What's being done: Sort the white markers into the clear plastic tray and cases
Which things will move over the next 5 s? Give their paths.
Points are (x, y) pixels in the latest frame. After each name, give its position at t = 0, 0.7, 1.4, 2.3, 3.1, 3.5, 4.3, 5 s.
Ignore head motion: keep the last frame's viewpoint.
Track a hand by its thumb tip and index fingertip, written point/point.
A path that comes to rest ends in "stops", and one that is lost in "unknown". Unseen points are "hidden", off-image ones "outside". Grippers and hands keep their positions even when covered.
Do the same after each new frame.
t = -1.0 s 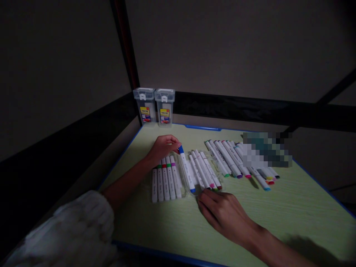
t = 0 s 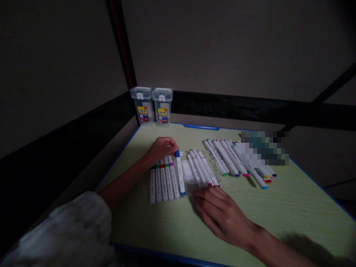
left hand: (178, 149)/(177, 150) (178, 151)/(177, 151) (176, 152)/(175, 153) (175, 155)/(175, 156) stops
right hand: (201, 208)/(191, 204) (196, 211)/(181, 200) (195, 211)/(182, 201) stops

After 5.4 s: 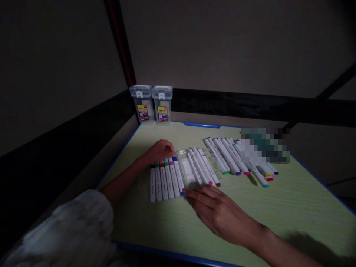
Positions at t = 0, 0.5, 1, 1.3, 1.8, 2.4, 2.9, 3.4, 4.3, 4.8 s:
left hand: (175, 155)/(173, 156) (174, 155)/(173, 156) (174, 155)/(173, 156) (173, 155)/(173, 155) (173, 152)/(175, 155) (174, 151)/(174, 154) (178, 149)/(182, 149) (178, 154)/(187, 150) (180, 153)/(188, 154) (182, 152)/(187, 153)
right hand: (195, 209)/(184, 203) (195, 209)/(185, 202) (195, 209)/(184, 203) (195, 209)/(185, 203) (195, 210)/(185, 203) (199, 207)/(192, 204) (202, 204)/(200, 208) (207, 196)/(207, 203) (206, 194)/(206, 201) (206, 195)/(204, 199)

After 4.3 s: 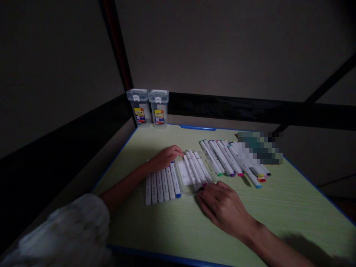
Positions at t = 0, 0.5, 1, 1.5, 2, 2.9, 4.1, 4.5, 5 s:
right hand: (201, 196)/(200, 203) (201, 197)/(199, 201) (204, 193)/(202, 197) (202, 189)/(199, 182) (200, 194)/(196, 192) (198, 191)/(195, 179) (202, 193)/(202, 200) stops

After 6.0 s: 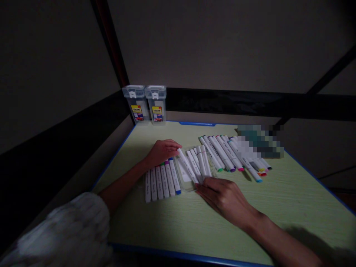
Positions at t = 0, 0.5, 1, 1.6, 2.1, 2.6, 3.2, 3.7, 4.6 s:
plain white marker: (188, 166) (187, 166) (186, 166) (182, 169) (183, 169) (182, 169) stops
left hand: (180, 154)/(182, 149) (180, 152)/(181, 150) (177, 147)/(180, 147) (177, 147)/(180, 149) (178, 149)/(178, 148) (176, 147)/(178, 152) (175, 149)/(176, 153) (175, 151)/(176, 156) (177, 150)/(176, 157)
right hand: (199, 189)/(201, 194) (199, 189)/(197, 190) (198, 195)/(191, 188) (198, 197)/(188, 187) (198, 197)/(188, 188) (197, 197)/(188, 187) (197, 197)/(187, 187) (198, 197)/(187, 186) (201, 196)/(187, 185)

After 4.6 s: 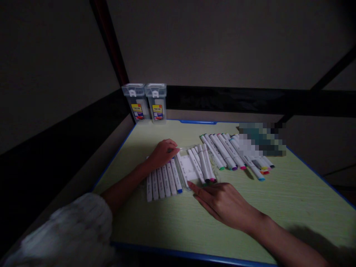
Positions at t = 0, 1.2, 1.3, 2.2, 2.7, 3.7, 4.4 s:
left hand: (178, 149)/(178, 156) (179, 150)/(177, 156) (179, 150)/(177, 156) (176, 151)/(175, 155) (176, 153)/(179, 153) (180, 156)/(187, 153) (180, 157)/(188, 151)

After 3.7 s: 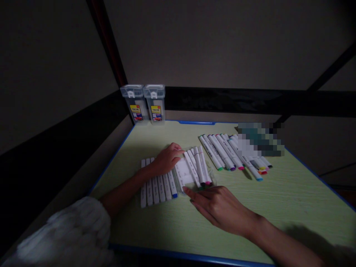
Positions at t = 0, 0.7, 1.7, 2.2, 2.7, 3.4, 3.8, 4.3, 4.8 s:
white marker with green tip: (192, 168) (192, 168) (191, 169) (193, 167) (194, 167) (190, 169) (187, 170) (185, 171) (183, 173)
left hand: (179, 158)/(186, 154) (179, 158)/(187, 152) (180, 158)/(187, 152) (180, 158)/(188, 151) (179, 159)/(188, 149) (178, 156)/(185, 150) (177, 154)/(184, 150) (175, 150)/(181, 152) (170, 150)/(179, 153)
right hand: (198, 202)/(183, 190) (198, 201)/(184, 189) (198, 195)/(194, 179) (198, 193)/(198, 178) (197, 193)/(199, 178) (197, 194)/(197, 187) (198, 195)/(194, 187) (196, 196)/(190, 185) (197, 198)/(188, 187)

